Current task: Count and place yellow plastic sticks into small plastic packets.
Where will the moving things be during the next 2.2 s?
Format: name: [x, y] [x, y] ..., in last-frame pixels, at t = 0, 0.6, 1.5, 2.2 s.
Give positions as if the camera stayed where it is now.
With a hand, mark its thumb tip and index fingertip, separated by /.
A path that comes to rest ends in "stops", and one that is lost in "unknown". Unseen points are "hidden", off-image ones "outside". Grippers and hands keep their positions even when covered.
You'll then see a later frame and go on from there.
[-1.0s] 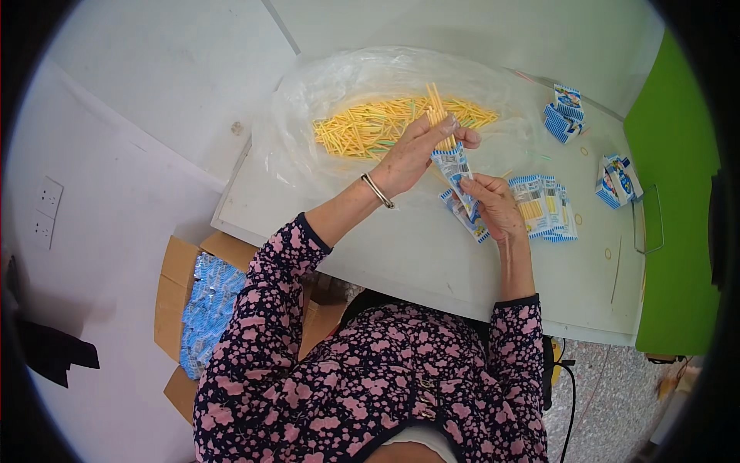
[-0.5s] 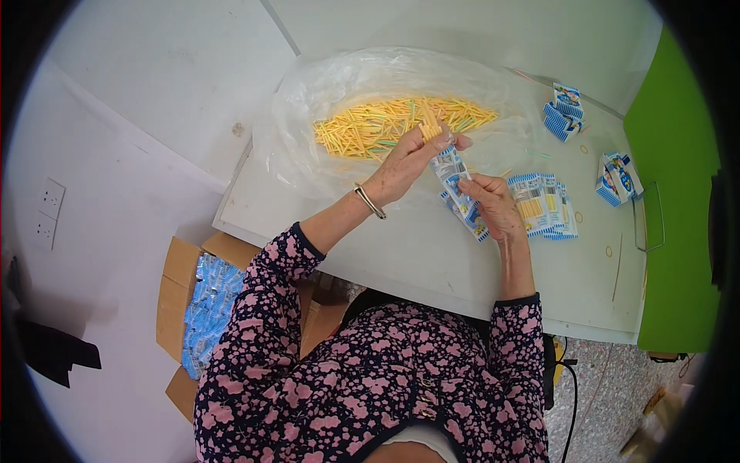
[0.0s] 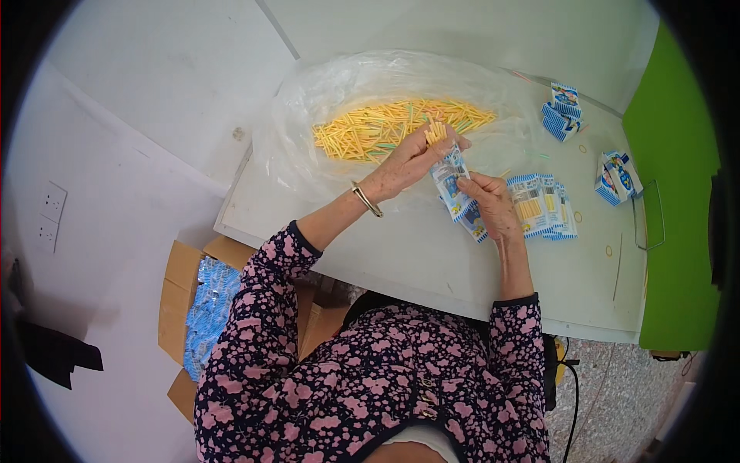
bunch of yellow plastic sticks: [441, 141] [456, 176] [468, 190] [525, 212]
small blue and white plastic packet: [453, 183] [456, 170] [470, 183] [525, 205]
left hand: [451, 140]/[461, 145] [462, 156]/[468, 126] [471, 179]/[481, 150] [467, 201]/[469, 176]
right hand: [460, 183]/[451, 183] [465, 174]/[455, 173] [474, 189]/[466, 186] [525, 214]/[530, 204]

